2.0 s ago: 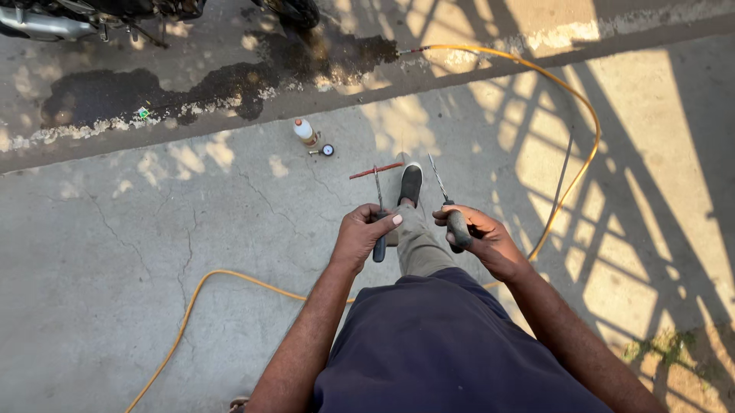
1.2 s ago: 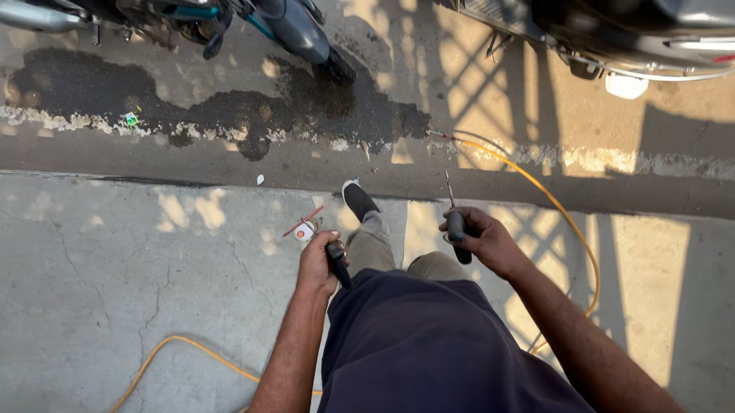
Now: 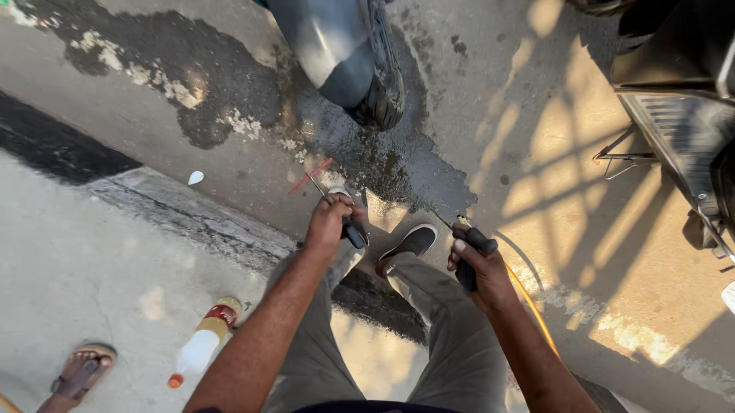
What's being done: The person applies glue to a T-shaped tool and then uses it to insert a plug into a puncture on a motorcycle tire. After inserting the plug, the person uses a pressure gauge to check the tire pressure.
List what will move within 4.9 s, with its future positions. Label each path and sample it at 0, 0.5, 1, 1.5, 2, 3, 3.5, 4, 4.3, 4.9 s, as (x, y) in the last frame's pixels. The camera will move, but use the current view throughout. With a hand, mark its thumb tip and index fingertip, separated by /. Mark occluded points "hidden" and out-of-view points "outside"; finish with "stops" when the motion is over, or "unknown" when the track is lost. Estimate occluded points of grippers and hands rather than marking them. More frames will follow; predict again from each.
grey-handled tire reamer: (464, 239) (416, 181) (432, 212) (407, 175) (399, 172) stops
plug insertion tool with red strip: (335, 208) (339, 163) (310, 185) (358, 158) (364, 161) (340, 136) (337, 134) (343, 141) stops
left hand: (345, 211)/(346, 205) (351, 172)/(351, 162) (317, 175)/(325, 163) (367, 155)/(372, 137) (372, 154)/(377, 136) (343, 131)/(342, 104) (341, 125)/(341, 108) (350, 120)/(349, 121) stops
right hand: (455, 249)/(456, 228) (406, 199)/(417, 174) (416, 215)/(422, 202) (401, 179)/(401, 172) (393, 177)/(394, 165) (388, 168)/(390, 160) (392, 177)/(396, 165) stops

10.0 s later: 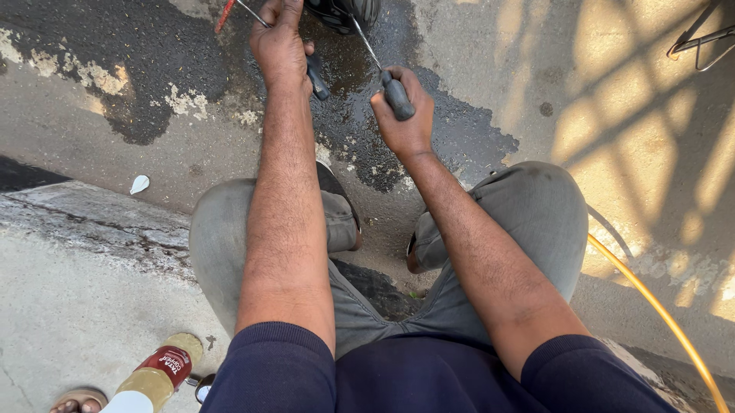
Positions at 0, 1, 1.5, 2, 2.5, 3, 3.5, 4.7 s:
left hand: outside/(296, 3) (293, 0)/(294, 11) (300, 0)/(295, 10) (302, 3)/(296, 12) (297, 7)/(294, 9) (299, 6)/(292, 11) outside/(297, 5) (299, 11)/(298, 14)

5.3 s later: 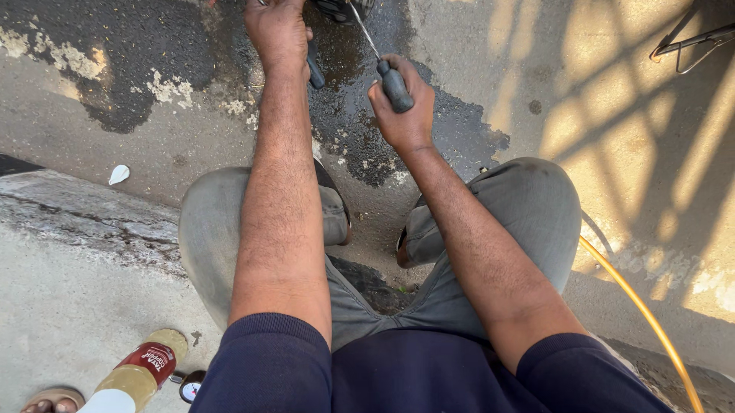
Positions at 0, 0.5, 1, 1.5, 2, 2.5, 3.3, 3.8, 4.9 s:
grey-handled tire reamer: (385, 70) (381, 67) (386, 62) (392, 61) (384, 59) (388, 66) (380, 65) (371, 57) (382, 65)
right hand: (374, 88)/(382, 62) (371, 82)/(378, 58) (376, 76)/(383, 56) (385, 70)/(388, 54) (375, 72)/(378, 57) (376, 77)/(382, 62) (368, 79)/(379, 55) (364, 71)/(373, 43) (373, 78)/(379, 52)

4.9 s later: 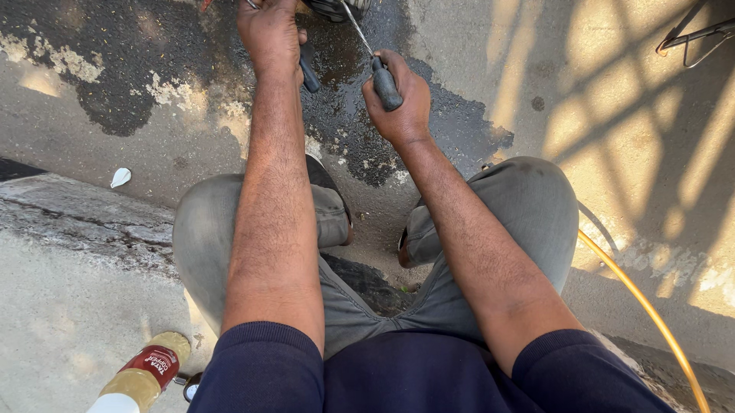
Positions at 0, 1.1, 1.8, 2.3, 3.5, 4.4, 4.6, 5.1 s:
grey-handled tire reamer: (378, 67) (377, 72) (372, 61) (353, 26) (354, 36) (354, 39) (361, 43) (360, 41)
plug insertion tool with red strip: (281, 36) (283, 38) (277, 33) (277, 32) (291, 44) (311, 40) stops
left hand: outside outside outside outside (315, 13)/(322, 38) (328, 34)/(343, 28) (327, 29)/(342, 18) (328, 35)/(343, 25)
right hand: (369, 80)/(375, 54) (367, 89)/(377, 68) (371, 71)/(382, 65) (340, 37)/(357, 31) (353, 55)/(379, 24) (351, 68)/(356, 26) (373, 38)/(392, 24) (368, 58)/(395, 24)

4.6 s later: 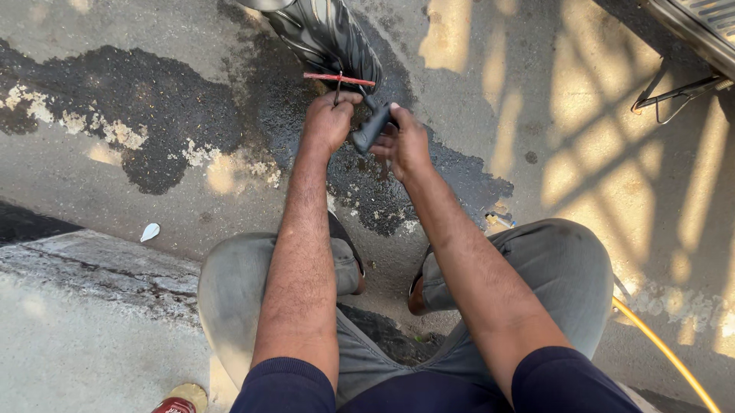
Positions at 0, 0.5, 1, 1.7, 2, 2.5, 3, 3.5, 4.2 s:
grey-handled tire reamer: (373, 118) (372, 117) (369, 108) (374, 129) (365, 120) (372, 117) (363, 119) (358, 105) (371, 127)
plug insertion tool with red strip: (333, 112) (334, 114) (328, 114) (298, 107) (301, 111) (303, 106) (306, 117) (300, 103) (303, 106)
left hand: (346, 109)/(358, 100) (346, 113)/(358, 105) (342, 108)/(346, 103) (328, 77)/(302, 72) (330, 79)/(311, 74) (332, 71)/(314, 70) (330, 81)/(317, 84) (328, 74)/(313, 78) (333, 77)/(321, 84)
right hand: (383, 115)/(398, 103) (380, 130)/(401, 103) (354, 125)/(359, 112) (368, 141)/(380, 136) (368, 120)/(374, 115) (375, 124)/(380, 120) (370, 129)/(378, 120) (366, 118)/(372, 107) (375, 138)/(381, 127)

